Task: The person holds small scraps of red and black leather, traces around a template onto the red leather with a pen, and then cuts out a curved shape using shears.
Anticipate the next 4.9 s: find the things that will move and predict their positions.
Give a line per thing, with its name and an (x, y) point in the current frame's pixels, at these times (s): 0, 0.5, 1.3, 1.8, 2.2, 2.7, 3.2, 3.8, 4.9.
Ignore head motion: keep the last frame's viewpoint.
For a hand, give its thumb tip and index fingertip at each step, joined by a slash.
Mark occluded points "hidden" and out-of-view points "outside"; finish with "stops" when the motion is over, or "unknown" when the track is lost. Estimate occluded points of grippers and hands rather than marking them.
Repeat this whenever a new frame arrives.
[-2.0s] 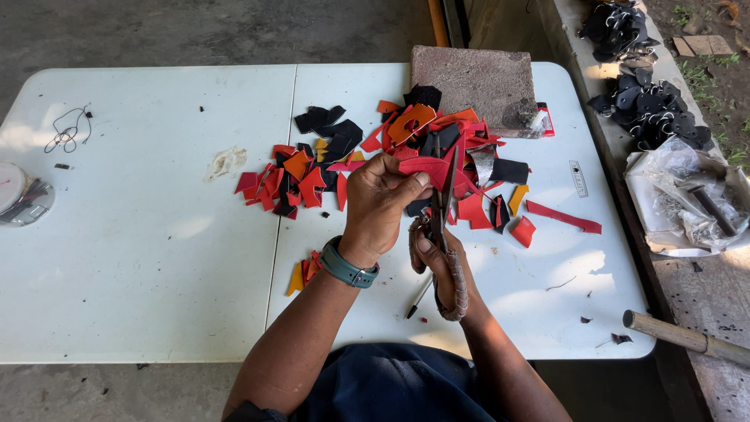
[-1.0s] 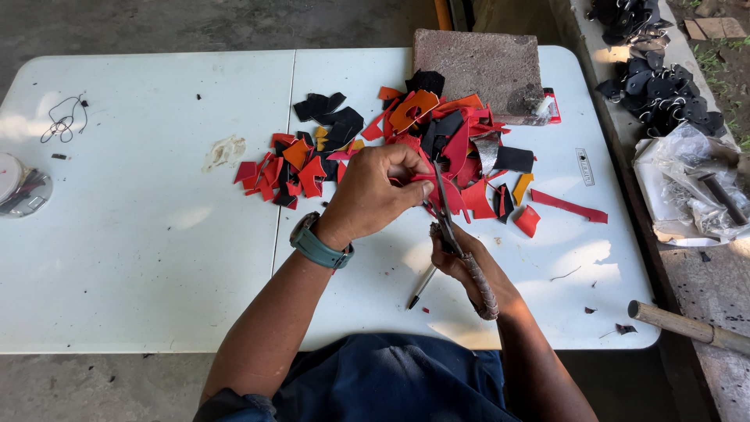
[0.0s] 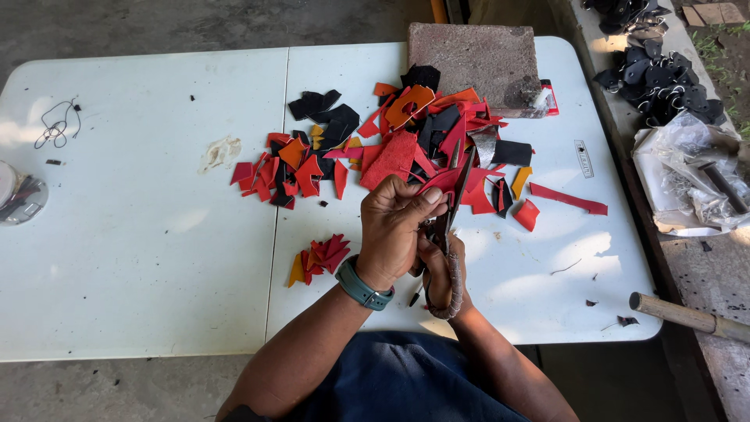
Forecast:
large shears with wrapped handles: (446, 223) (454, 222) (460, 230) (535, 204) (542, 203) (440, 240) (424, 233) (425, 233) (426, 212)
small red leather piece: (441, 184) (442, 186) (435, 191) (442, 207) (447, 199) (415, 172) (418, 172) (418, 175) (389, 149)
left hand: (431, 193)/(417, 196) (441, 179)/(440, 178) (437, 183)/(434, 188) (444, 214)/(432, 185) (437, 206)/(435, 193) (410, 166)/(407, 156) (417, 167)/(398, 146) (415, 170)/(401, 153) (397, 150)/(383, 132)
right hand: (423, 239)/(418, 252) (424, 238)/(429, 260) (432, 248)/(434, 268) (459, 218)/(470, 219) (461, 208)/(472, 214) (422, 257)/(419, 246) (419, 251)/(418, 235) (419, 245)/(431, 262) (402, 217)/(413, 235)

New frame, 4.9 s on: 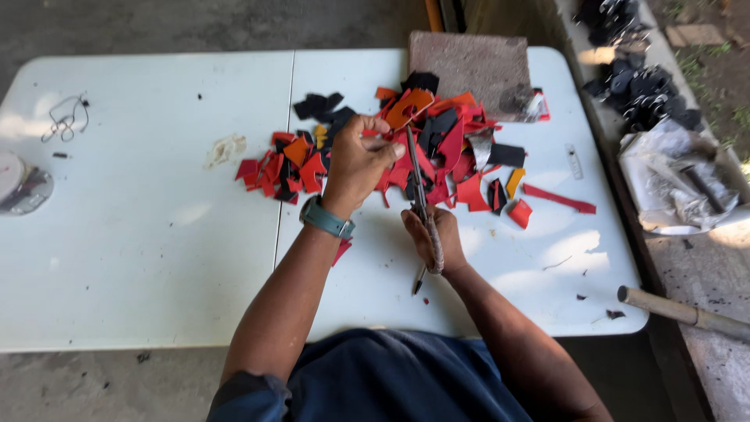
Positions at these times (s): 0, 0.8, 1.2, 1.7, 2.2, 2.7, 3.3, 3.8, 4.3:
large shears with wrapped handles: (423, 205) (460, 210) (473, 201) (490, 204) (475, 204) stops
clear ballpoint pen: (420, 277) (420, 277) (420, 277) (420, 277) (430, 238) (428, 221) stops
tan notched template: hidden (419, 226) (419, 226) (419, 226) (419, 226) (419, 226) (419, 226) (427, 223) (356, 242)
small red leather piece: (393, 147) (343, 240) hidden hidden hidden hidden hidden hidden hidden
curved crimson leather scrap: hidden (450, 142) (450, 142) (450, 142) (450, 142) (455, 141) (447, 128) (365, 227) (351, 237)
bunch of red and yellow leather cutouts: (341, 249) (341, 249) (318, 231) (282, 211) (269, 236) stops
left hand: (400, 147)/(387, 130) (346, 221)/(344, 223) (355, 247)/(355, 230) (308, 223)/(308, 211) (387, 184)/(367, 158) (379, 179)/(375, 177) (416, 190)/(409, 182) (362, 222)/(355, 207) (346, 234)/(343, 215)
right hand: (405, 213)/(415, 232) (467, 237)/(473, 216) (473, 226)/(494, 207) (496, 224)/(504, 212) (428, 269)/(426, 252) (451, 145)/(473, 128) (475, 138)/(479, 128) (415, 237)/(420, 203) (363, 240)/(362, 229)

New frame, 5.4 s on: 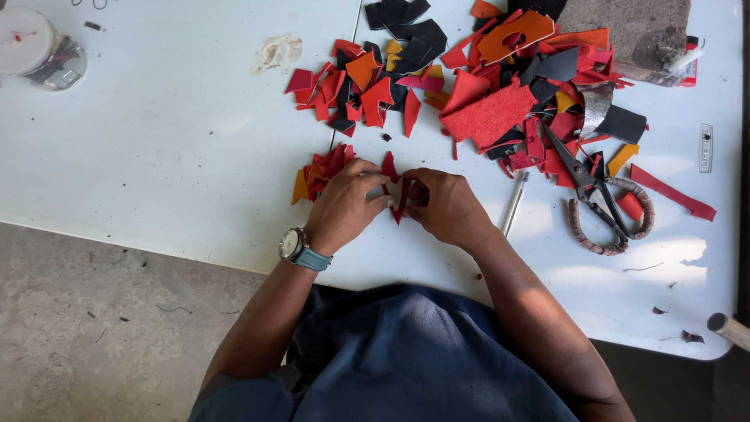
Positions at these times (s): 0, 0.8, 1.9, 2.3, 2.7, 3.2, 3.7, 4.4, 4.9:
clear ballpoint pen: (512, 211) (512, 211) (478, 164) (464, 145) (478, 126) (467, 129) (439, 152) (427, 162) (426, 161)
tan notched template: (395, 192) (388, 199) (401, 176) (402, 176) (408, 171) (406, 174) (386, 190) (376, 202) (375, 202)
curved crimson leather scrap: (396, 188) (388, 183) (399, 162) (401, 163) (404, 159) (404, 164) (384, 181) (370, 187) (369, 192)
left hand: (391, 202)/(386, 179) (388, 218)/(381, 185) (404, 196)/(393, 164) (402, 197)/(393, 159) (400, 182)/(405, 176) (403, 192)/(402, 186) (381, 203)/(378, 200) (373, 218)/(374, 213) (357, 214)/(375, 218)
right hand: (406, 212)/(405, 183) (404, 206)/(402, 170) (473, 172)/(472, 166) (454, 149)/(453, 142) (452, 141)/(459, 132) (446, 147)/(439, 150) (416, 171)/(408, 172) (407, 180)/(397, 183) (406, 179)/(395, 183)

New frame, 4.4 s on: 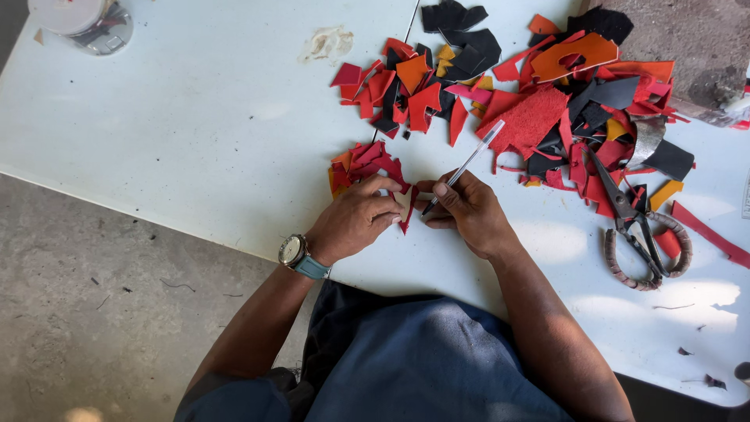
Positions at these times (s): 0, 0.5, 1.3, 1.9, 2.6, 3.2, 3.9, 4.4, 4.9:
clear ballpoint pen: (463, 168) (462, 168) (434, 166) (401, 200) (389, 178) (400, 167) (410, 168) (404, 164) (390, 196)
left hand: (399, 219)/(400, 214) (384, 214)/(401, 220) (425, 236)/(422, 223) (439, 229)/(444, 208) (406, 226)/(431, 213) (405, 226)/(440, 206) (402, 225)/(432, 211) (403, 220)/(429, 207) (421, 243)/(444, 221)
right hand: (439, 185)/(426, 186) (438, 183)/(425, 185) (416, 187)/(417, 185) (403, 224)/(410, 215) (390, 191)/(403, 185) (395, 186)/(409, 186) (408, 200)/(415, 186) (396, 187)/(406, 185) (410, 229)/(396, 220)

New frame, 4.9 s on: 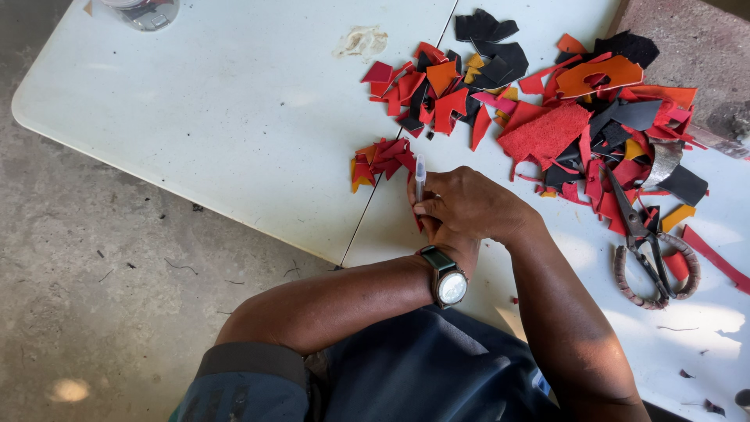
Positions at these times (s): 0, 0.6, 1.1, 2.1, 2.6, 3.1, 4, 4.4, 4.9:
clear ballpoint pen: (420, 188) (423, 157) (428, 157) (441, 158) (446, 154) (456, 152) (451, 164) (450, 171) (448, 187)
curved crimson leather scrap: (412, 188) (410, 186) (412, 185) (415, 181) (415, 179) (419, 175) (423, 189) (420, 193) (416, 212)
left hand: (437, 242)/(461, 224) (421, 219)/(446, 211) (423, 216)/(448, 207) (422, 215)/(452, 203) (432, 221)/(444, 209) (428, 219)/(426, 218) (419, 203)/(416, 207) (417, 200)/(413, 203) (415, 199)/(410, 199)
right hand: (434, 223)/(420, 213) (425, 207)/(421, 173) (426, 179)/(427, 169) (435, 178)/(437, 171) (436, 174)/(438, 169) (446, 168)/(448, 163) (442, 181)/(444, 172) (440, 189)/(440, 177) (436, 203)/(434, 194)

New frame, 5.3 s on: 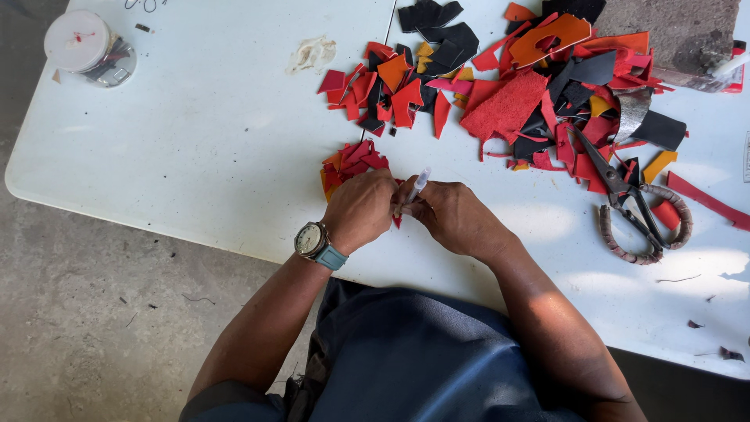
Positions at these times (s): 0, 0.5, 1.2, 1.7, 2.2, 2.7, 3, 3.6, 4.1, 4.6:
large shears with wrapped handles: (619, 190) (619, 190) (619, 190) (619, 190) (619, 190) (626, 191) (625, 194) (654, 188) (620, 198) (480, 188)
clear ballpoint pen: (416, 190) (416, 191) (414, 188) (474, 204) (473, 209) (473, 209) (473, 209) (473, 209) (473, 209) hidden
tan notched template: hidden hidden hidden (414, 204) (444, 207) (444, 207) (444, 207) (444, 207) (444, 207) hidden
curved crimson leather scrap: (396, 218) (397, 218) (397, 215) (399, 216) (394, 187) (397, 192) (407, 185) (394, 177) (411, 114) (365, 82)
small notched crimson leather cutout: hidden hidden hidden hidden (374, 150) (397, 157) (432, 164) stops
left hand: (395, 202)/(389, 206) (397, 202)/(389, 201) (393, 199)/(392, 195) (412, 200)/(413, 192) (400, 197)/(382, 160) (408, 209)/(393, 171) (406, 208)/(395, 161) (392, 194)/(387, 173) (424, 137)/(421, 120) (393, 105)/(388, 88)
right hand: (407, 211)/(401, 198) (407, 214)/(401, 201) (406, 208)/(404, 200) (468, 221)/(483, 187) (585, 220)/(601, 192) (631, 227)/(654, 193) (631, 238)/(650, 202) (656, 231)/(680, 200) (561, 223)/(585, 212) (446, 199)/(457, 233)

